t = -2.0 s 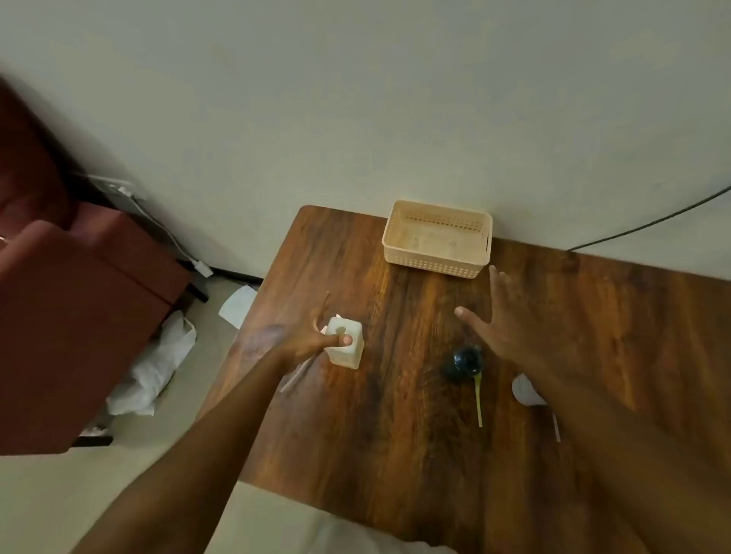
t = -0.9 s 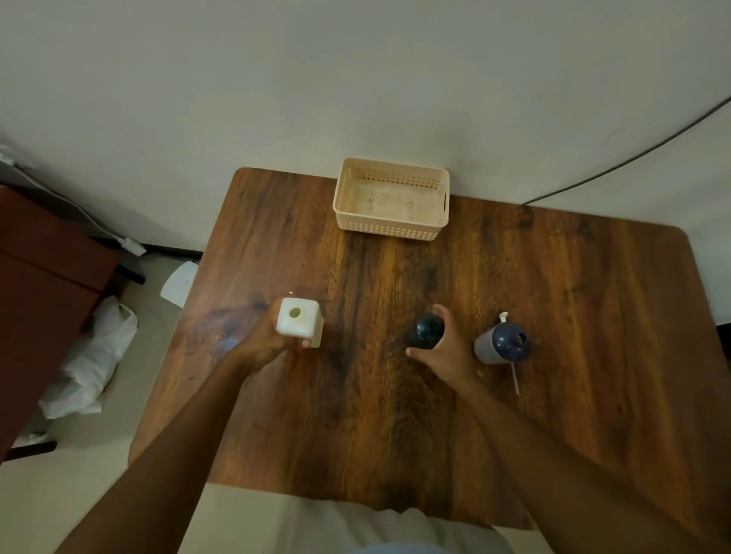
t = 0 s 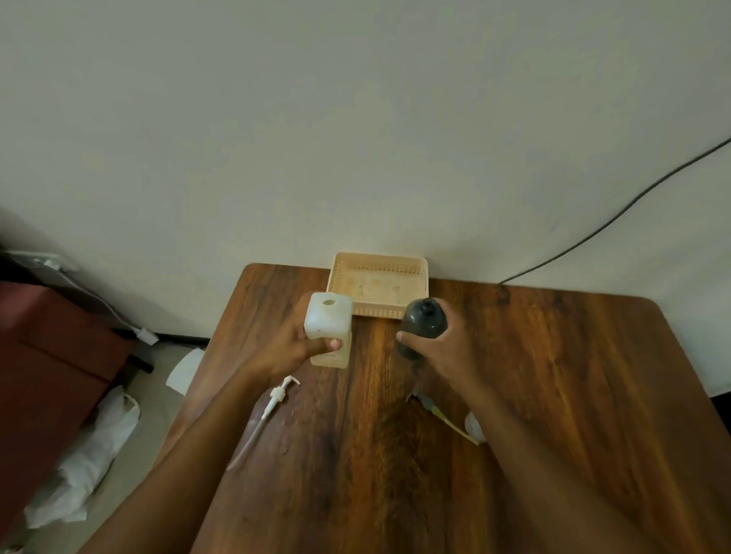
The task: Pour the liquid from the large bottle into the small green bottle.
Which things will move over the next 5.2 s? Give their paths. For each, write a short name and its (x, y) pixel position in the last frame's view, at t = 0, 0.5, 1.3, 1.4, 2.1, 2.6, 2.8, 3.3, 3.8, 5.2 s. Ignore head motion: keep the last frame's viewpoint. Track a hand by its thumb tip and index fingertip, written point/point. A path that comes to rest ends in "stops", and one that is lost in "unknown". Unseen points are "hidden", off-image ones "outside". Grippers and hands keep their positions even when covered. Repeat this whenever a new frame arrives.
large translucent white soap bottle: (329, 328) (392, 224) (488, 151) (491, 148) (495, 136) (511, 120) (520, 105) (537, 86) (536, 65) (559, 23)
small green bottle: (420, 327) (503, 249) (667, 171) (667, 171) (679, 166) (688, 170) (709, 162) outside (718, 163) outside
left hand: (333, 348)/(335, 310) (411, 220)/(399, 169) (530, 132)/(528, 57) (533, 130)/(533, 52) (532, 133)/(544, 48) (552, 122)/(567, 40) (561, 107)/(580, 19) (582, 94)/(610, 4) (579, 85)/outside (618, 44)/outside
right hand: (396, 335)/(421, 300) (465, 252)/(489, 209) (557, 190)/(598, 99) (558, 190)/(593, 103) (574, 184)/(607, 100) (576, 187)/(617, 102) (589, 176)/(632, 89) (606, 172)/(664, 76) (594, 176)/(647, 91) (622, 152)/(720, 48)

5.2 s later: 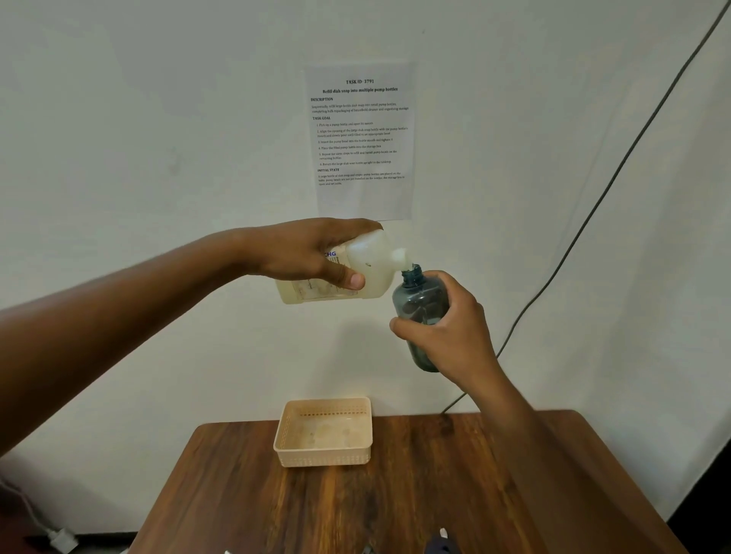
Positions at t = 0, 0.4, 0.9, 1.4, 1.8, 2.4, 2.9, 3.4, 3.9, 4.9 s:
large translucent white soap bottle: (339, 271) (340, 266) (340, 262) (341, 257) (342, 253) (345, 245) (346, 240) (347, 240) (348, 238) (349, 233)
small green bottle: (423, 319) (424, 316) (425, 313) (427, 309) (428, 305) (431, 299) (431, 294) stops
left hand: (364, 279)/(387, 236) (365, 276)/(390, 234) (367, 272)/(390, 234) (369, 265)/(392, 226) (370, 262)/(393, 223) (376, 255)/(398, 217) (373, 251)/(397, 213) (375, 251)/(398, 213) stops
right hand: (390, 321)/(411, 276) (392, 319)/(413, 276) (392, 314)/(415, 274) (394, 310)/(417, 270) (395, 305)/(419, 266) (398, 299)/(421, 261) (397, 293)/(423, 256) (399, 294)/(424, 255) stops

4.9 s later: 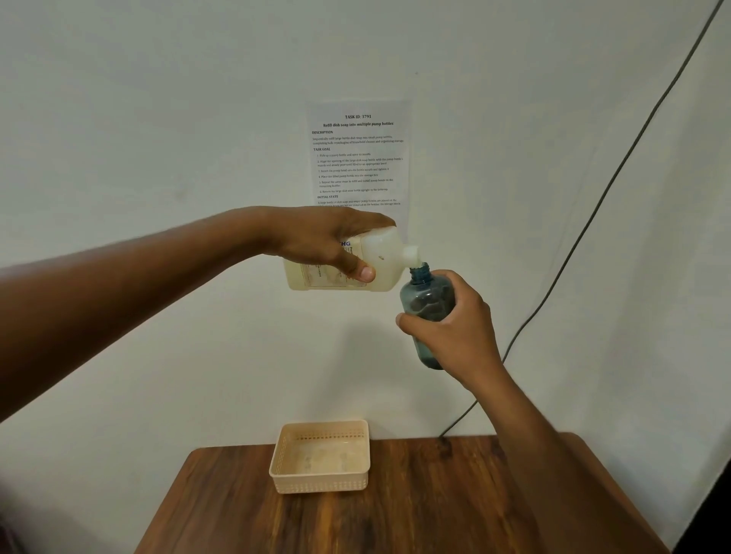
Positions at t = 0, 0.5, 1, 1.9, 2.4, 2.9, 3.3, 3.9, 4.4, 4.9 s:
large translucent white soap bottle: (347, 260) (346, 262) (345, 262) (344, 259) (345, 257) (344, 256) (343, 257) (342, 258) (338, 260) (325, 312)
small green bottle: (428, 316) (427, 316) (424, 315) (423, 315) (424, 314) (423, 313) (422, 313) (420, 315) (417, 315) (404, 317)
left hand: (374, 273)/(397, 239) (374, 274)/(396, 238) (373, 274)/(395, 239) (372, 273)/(393, 244) (372, 272)/(393, 242) (370, 271)/(393, 242) (371, 273)/(392, 242) (370, 269)/(391, 238) (367, 273)/(388, 242) (348, 311)/(357, 272)
right hand: (398, 315)/(419, 278) (396, 315)/(417, 275) (393, 314)/(416, 274) (392, 315)/(415, 278) (392, 313)/(416, 277) (391, 314)/(415, 276) (392, 314)/(414, 276) (389, 314)/(412, 272) (385, 316)/(409, 279) (373, 313)/(400, 275)

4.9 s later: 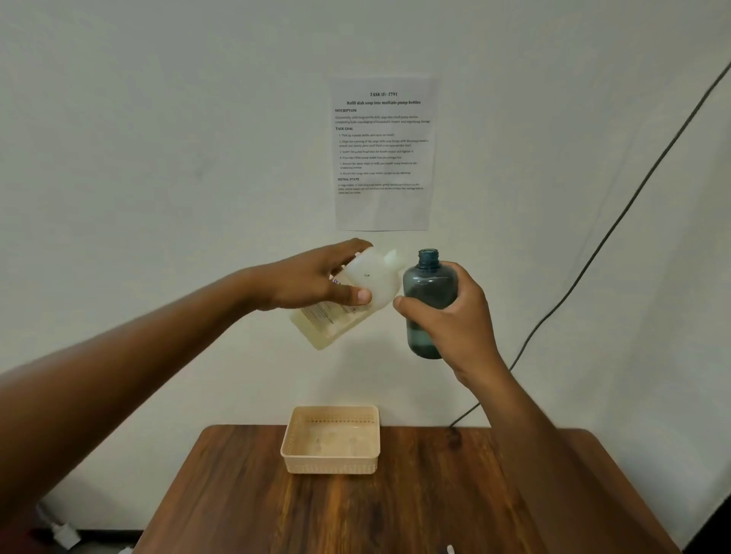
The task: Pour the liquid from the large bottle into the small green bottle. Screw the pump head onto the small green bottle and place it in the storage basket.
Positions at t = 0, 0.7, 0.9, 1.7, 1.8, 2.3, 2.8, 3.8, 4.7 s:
large translucent white soap bottle: (347, 297) (269, 415) (253, 458) outside outside outside outside stops
small green bottle: (429, 306) (354, 387) (341, 411) (335, 456) (334, 457) (340, 456) (386, 459) (472, 481) (445, 478)
green pump head with yellow tube: hidden outside outside outside outside outside outside outside (360, 503)
left hand: (373, 297)/(381, 257) (282, 413)/(280, 374) (261, 468)/(259, 425) outside/(240, 532) outside/(239, 539) outside/(234, 550) (288, 540)/(278, 474) outside/(401, 549) (345, 488)/(357, 482)
right hand: (397, 300)/(427, 262) (320, 392)/(351, 351) (308, 418)/(338, 376) (306, 468)/(331, 427) (306, 469)/(331, 428) (312, 466)/(337, 428) (357, 466)/(380, 430) (443, 486)/(465, 450) (418, 485)/(437, 449)

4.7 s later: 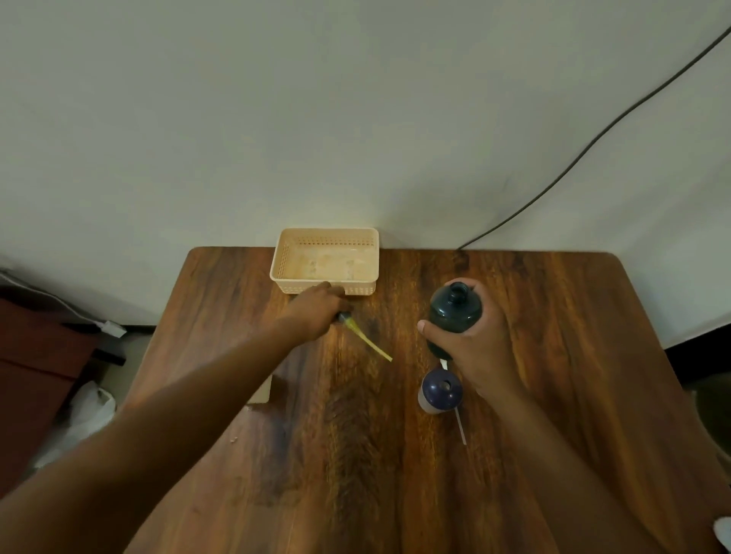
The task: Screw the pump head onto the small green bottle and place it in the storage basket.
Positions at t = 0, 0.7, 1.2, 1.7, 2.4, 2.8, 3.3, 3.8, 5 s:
small green bottle: (453, 319) (433, 297) (430, 240) (448, 155) (452, 128) (461, 97) (467, 87) (477, 70) (504, 34)
green pump head with yellow tube: (354, 328) (344, 191) outside outside outside outside outside outside outside
left hand: (337, 316)/(351, 310) (308, 152)/(346, 162) outside outside outside outside outside outside outside
right hand: (418, 325)/(447, 287) (387, 309)/(431, 248) (377, 250)/(422, 191) (385, 163)/(444, 76) (384, 128)/(450, 31) (391, 83)/outside (397, 60)/outside (402, 21)/outside outside

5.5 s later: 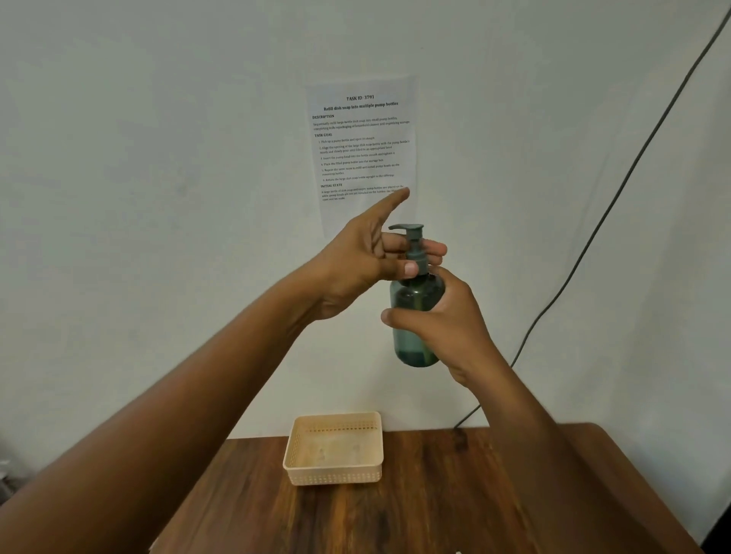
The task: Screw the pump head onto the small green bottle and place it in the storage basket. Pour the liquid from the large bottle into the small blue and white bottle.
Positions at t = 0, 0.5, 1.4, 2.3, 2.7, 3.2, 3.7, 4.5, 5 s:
small green bottle: (417, 319) (418, 322) (412, 342) (321, 360) (304, 387) (305, 420) (301, 425) stops
green pump head with yellow tube: (416, 255) (413, 256) (408, 275) (316, 319) (304, 360) (305, 401) (299, 410) stops
left hand: (416, 272)/(406, 196) (426, 274)/(413, 196) (418, 288)/(416, 237) (322, 325)/(305, 282) (276, 364)/(265, 351) (276, 398)/(267, 386) (276, 420)/(266, 412) (263, 454)/(244, 436) outside/(243, 550)
right hand: (383, 309)/(405, 270) (384, 316)/(405, 275) (379, 340)/(395, 297) (310, 366)/(323, 334) (292, 398)/(309, 367) (295, 436)/(310, 409) (291, 437)/(306, 415) (300, 456)/(323, 417) (299, 518)/(334, 457)

